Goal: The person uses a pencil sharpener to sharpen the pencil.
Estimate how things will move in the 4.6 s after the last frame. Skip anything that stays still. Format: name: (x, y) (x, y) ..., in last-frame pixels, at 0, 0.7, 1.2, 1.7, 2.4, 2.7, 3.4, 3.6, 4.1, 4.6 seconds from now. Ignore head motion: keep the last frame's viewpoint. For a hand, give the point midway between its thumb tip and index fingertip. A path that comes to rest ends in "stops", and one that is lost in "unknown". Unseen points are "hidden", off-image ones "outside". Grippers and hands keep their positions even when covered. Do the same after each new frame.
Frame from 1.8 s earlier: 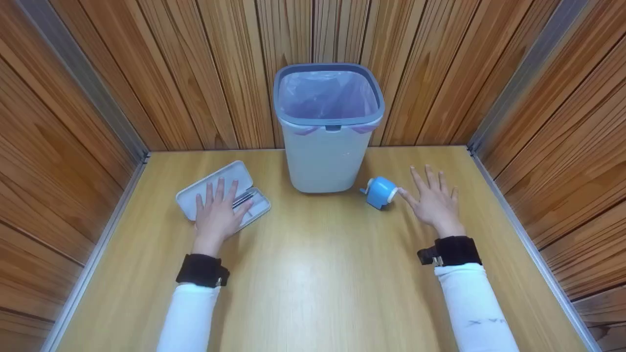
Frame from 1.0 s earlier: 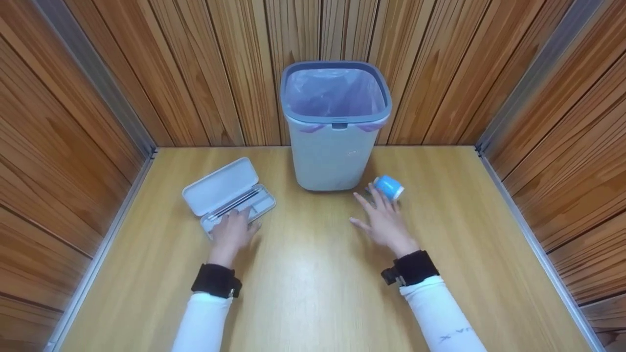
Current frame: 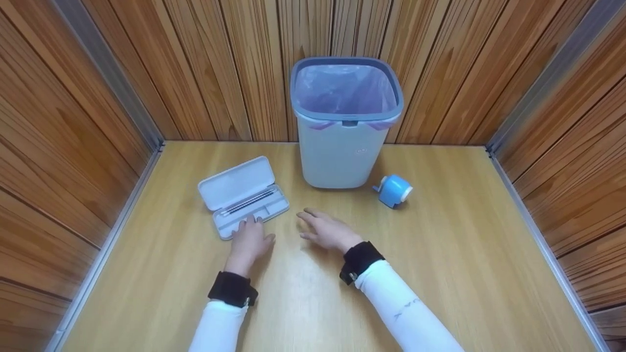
light gray pencil case: (244, 197) (255, 201) (263, 201) (270, 207) (273, 213) stops
dark pencil with white end: (248, 203) (259, 208) (266, 209) (272, 215) (275, 220) stops
left hand: (272, 228) (277, 235) (264, 241) (262, 245) (258, 249) (259, 248) (269, 244) (277, 242) (277, 229) (273, 226)
right hand: (304, 225) (297, 225) (301, 233) (301, 244) (299, 256) (299, 257) (299, 258) (304, 252) (350, 216) (390, 187)

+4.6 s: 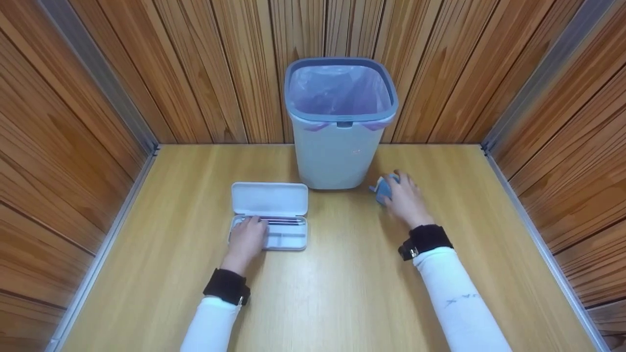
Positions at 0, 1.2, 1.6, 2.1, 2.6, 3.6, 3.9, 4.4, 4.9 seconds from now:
blue hand-crank pencil sharpener: (389, 191) (390, 199) (386, 199) (383, 199) (382, 204) (354, 230) stops
dark pencil with white end: (272, 224) (273, 225) (272, 227) (272, 227) (270, 222) (289, 229) (299, 230) (306, 229) (314, 227)
left hand: (270, 229) (269, 225) (270, 226) (266, 226) (262, 224) (285, 229) (298, 230) (305, 229) (311, 229)
right hand: (386, 187) (395, 195) (394, 198) (385, 195) (380, 203) (352, 230) stops

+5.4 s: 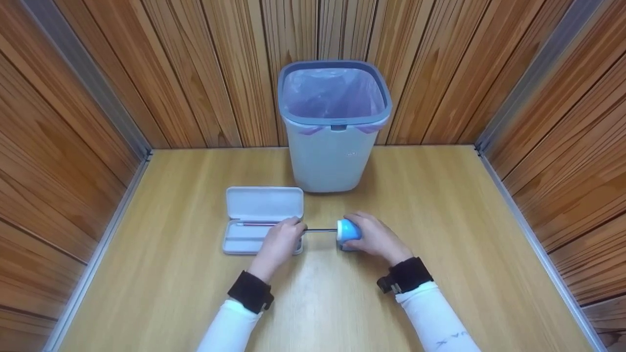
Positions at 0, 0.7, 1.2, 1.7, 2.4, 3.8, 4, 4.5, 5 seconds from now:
blue hand-crank pencil sharpener: (350, 233) (350, 233) (350, 233) (350, 233) (350, 233) (350, 233) (350, 233) (347, 232) (336, 234)
left hand: (309, 232) (306, 232) (310, 230) (314, 230) (317, 231) (322, 229) (322, 229) (320, 229) (311, 232)
right hand: (349, 230) (348, 232) (347, 232) (346, 233) (347, 233) (346, 233) (347, 233) (343, 232) (333, 233)

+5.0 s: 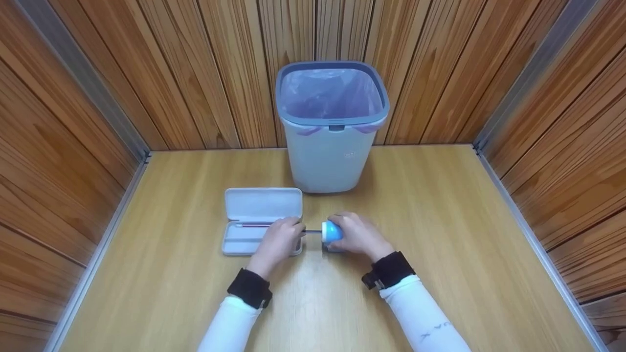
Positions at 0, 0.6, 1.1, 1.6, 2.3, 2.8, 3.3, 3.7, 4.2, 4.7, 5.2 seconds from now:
left hand: (310, 232) (323, 228) (349, 230) stops
right hand: (332, 233) (353, 236) (360, 241) (363, 238) (365, 228) (365, 222) (364, 220) (363, 216) (361, 215) (359, 222) (362, 235)

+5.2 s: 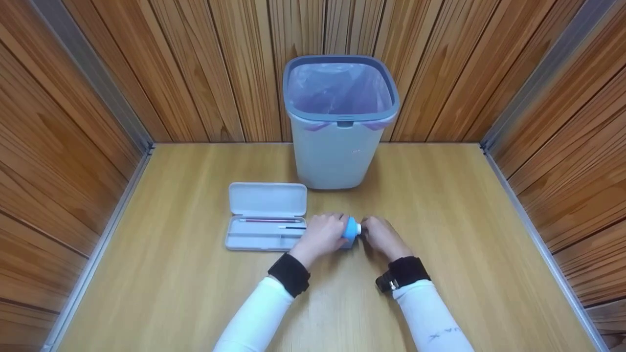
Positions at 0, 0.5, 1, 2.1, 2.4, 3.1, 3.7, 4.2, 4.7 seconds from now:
right hand: (366, 233) (363, 241) (362, 246) (364, 254) (365, 255) (368, 244) (368, 237) (369, 233) (369, 222)

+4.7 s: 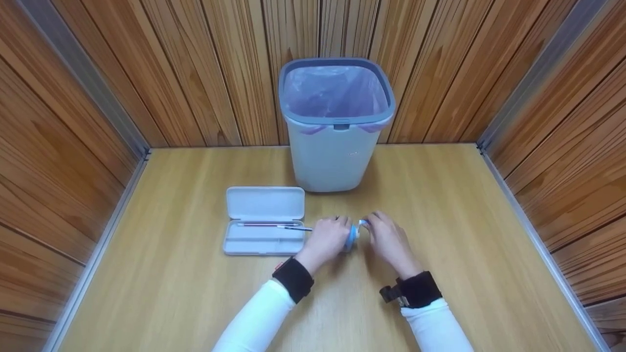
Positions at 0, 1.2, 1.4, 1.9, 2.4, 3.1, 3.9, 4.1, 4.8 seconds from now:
right hand: (368, 224) (365, 216) (365, 216) (365, 216) (364, 216) (365, 229) (362, 243) (362, 245) (364, 254)

